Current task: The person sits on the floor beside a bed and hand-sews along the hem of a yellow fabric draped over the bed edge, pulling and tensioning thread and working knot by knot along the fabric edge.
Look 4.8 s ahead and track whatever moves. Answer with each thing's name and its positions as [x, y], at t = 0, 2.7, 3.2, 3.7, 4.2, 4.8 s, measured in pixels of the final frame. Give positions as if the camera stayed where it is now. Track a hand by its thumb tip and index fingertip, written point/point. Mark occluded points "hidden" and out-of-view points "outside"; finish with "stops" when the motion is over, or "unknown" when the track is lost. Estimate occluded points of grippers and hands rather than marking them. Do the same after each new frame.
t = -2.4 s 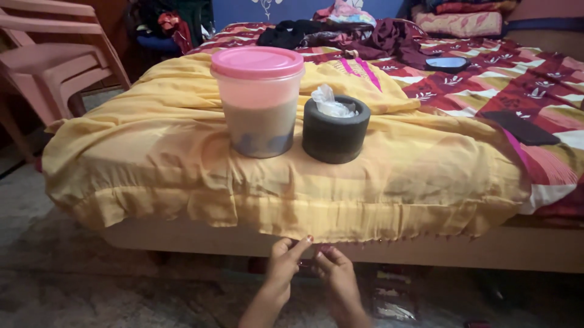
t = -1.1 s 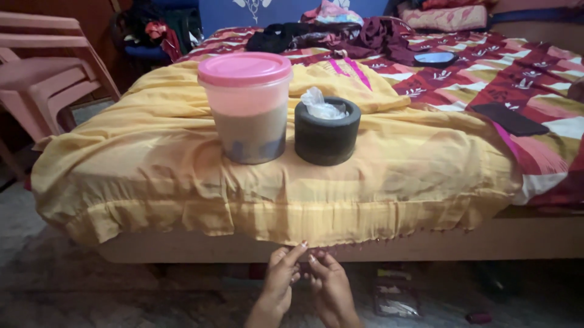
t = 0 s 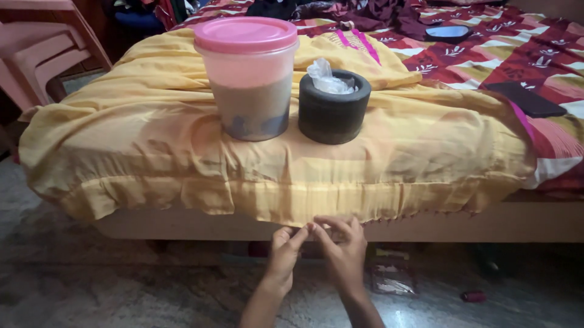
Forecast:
needle with maroon thread: [310, 226] [312, 233] [312, 232] [312, 236] stops
left hand: [307, 225]/[310, 231] [306, 233]/[305, 233] [309, 233]/[309, 233] [310, 237]/[311, 235] [310, 246]/[308, 246] [306, 246]/[303, 246]

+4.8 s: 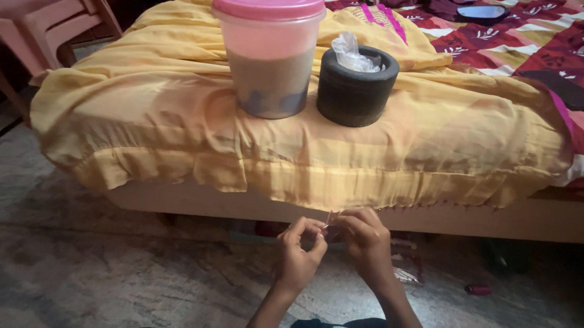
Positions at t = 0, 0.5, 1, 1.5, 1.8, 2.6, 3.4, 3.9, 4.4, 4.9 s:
needle with maroon thread: [327, 225] [327, 225] [329, 225] [318, 257] [327, 226] [330, 225] [328, 224] [336, 220] [345, 221] [337, 215]
left hand: [320, 233]/[317, 233] [321, 233]/[319, 233] [322, 234]/[324, 229] [320, 223]/[323, 223] [324, 221]/[324, 221] [322, 229]/[321, 234] [322, 219]/[324, 228] [338, 215]/[338, 221] [341, 227]/[340, 222] [335, 213]/[334, 213]
right hand: [340, 229]/[336, 219] [339, 226]/[334, 219] [335, 239]/[329, 230] [313, 322]/[310, 316] [326, 310]/[325, 300] [333, 229]/[327, 225] [335, 238]/[338, 230] [340, 248]/[334, 229] [351, 220]/[347, 222] [345, 222]/[343, 215]

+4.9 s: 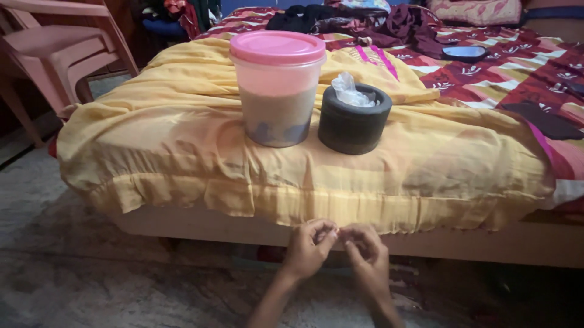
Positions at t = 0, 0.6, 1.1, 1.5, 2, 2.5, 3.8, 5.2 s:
needle with maroon thread: [338, 232] [328, 250] [325, 246] [329, 244] [333, 239] [345, 236] [336, 242] [329, 237]
left hand: [335, 231]/[334, 231] [318, 253]/[317, 252] [322, 246]/[316, 231] [326, 242]/[322, 240] [328, 237]/[323, 248] [344, 238]/[344, 241] [325, 245]/[326, 240] [328, 240]/[328, 240]
right hand: [345, 240]/[343, 232] [340, 251]/[337, 247] [345, 247]/[339, 247] [342, 246]/[337, 244] [341, 250]/[343, 244] [342, 257]/[339, 239] [343, 249]/[343, 245] unknown

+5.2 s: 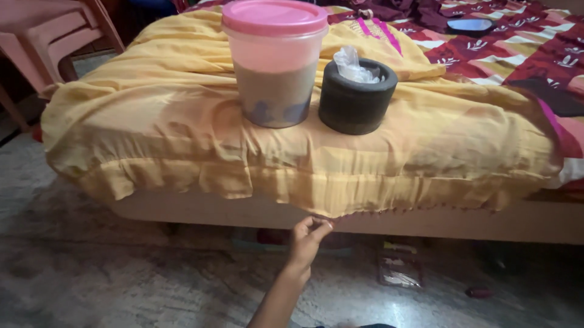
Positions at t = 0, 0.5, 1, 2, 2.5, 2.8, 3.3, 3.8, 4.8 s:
needle with maroon thread: [329, 222] [331, 229] [325, 233] [311, 233] [329, 240] [354, 261] [337, 272] [337, 285] hidden
left hand: [329, 225]/[329, 225] [328, 230]/[329, 231] [322, 234]/[324, 234] [311, 233]/[310, 236] [328, 237]/[325, 248] [353, 260]/[352, 265] [335, 260]/[334, 263] [334, 279]/[334, 281] outside

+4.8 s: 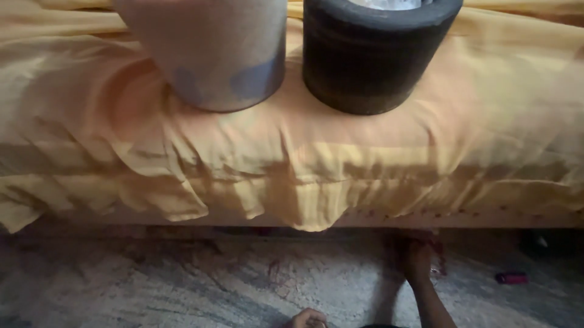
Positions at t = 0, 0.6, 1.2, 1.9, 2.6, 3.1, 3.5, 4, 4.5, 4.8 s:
needle with maroon thread: hidden [330, 282] [326, 300] outside outside [337, 267] [332, 251] [329, 257] [327, 261] [325, 264]
left hand: [323, 320]/[324, 317] [327, 281]/[331, 275] [311, 299]/[316, 284] [315, 325]/[324, 298] outside/[332, 307] [312, 230]/[316, 222] [312, 250]/[312, 255] [312, 258]/[317, 262] [312, 251]/[311, 264] [312, 256]/[315, 260]
right hand: [398, 245]/[407, 244] [342, 288]/[344, 281] outside/[349, 322] outside outside [339, 273]/[338, 263] [330, 259]/[329, 249] [327, 262]/[326, 261] [325, 268]/[325, 265] [328, 270]/[332, 261]

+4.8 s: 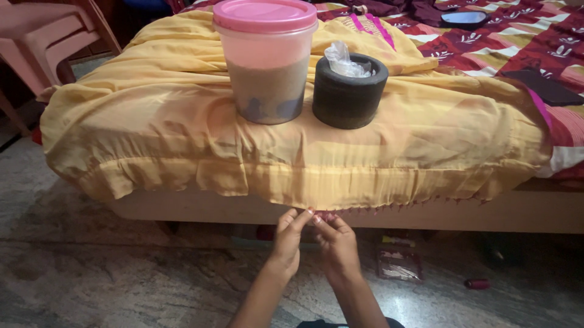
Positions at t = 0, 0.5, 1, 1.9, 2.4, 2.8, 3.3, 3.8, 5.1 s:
needle with maroon thread: [317, 216] [316, 208] [320, 207] [322, 249] [324, 258] [323, 256] [327, 231] [320, 228] [321, 222]
left hand: [309, 210]/[311, 214] [311, 210]/[313, 207] [312, 211]/[314, 205] [315, 223]/[320, 220] [313, 221]/[318, 218] [314, 220]/[318, 218] [320, 236]/[319, 235] [311, 237]/[310, 235] [318, 220]/[319, 221]
right hand: [318, 219]/[321, 215] [325, 207]/[326, 203] [327, 205]/[327, 200] [332, 277]/[332, 274] [334, 303]/[334, 303] [329, 310]/[329, 311] [350, 239]/[345, 229] [337, 228]/[332, 221] [311, 310]/[312, 310]

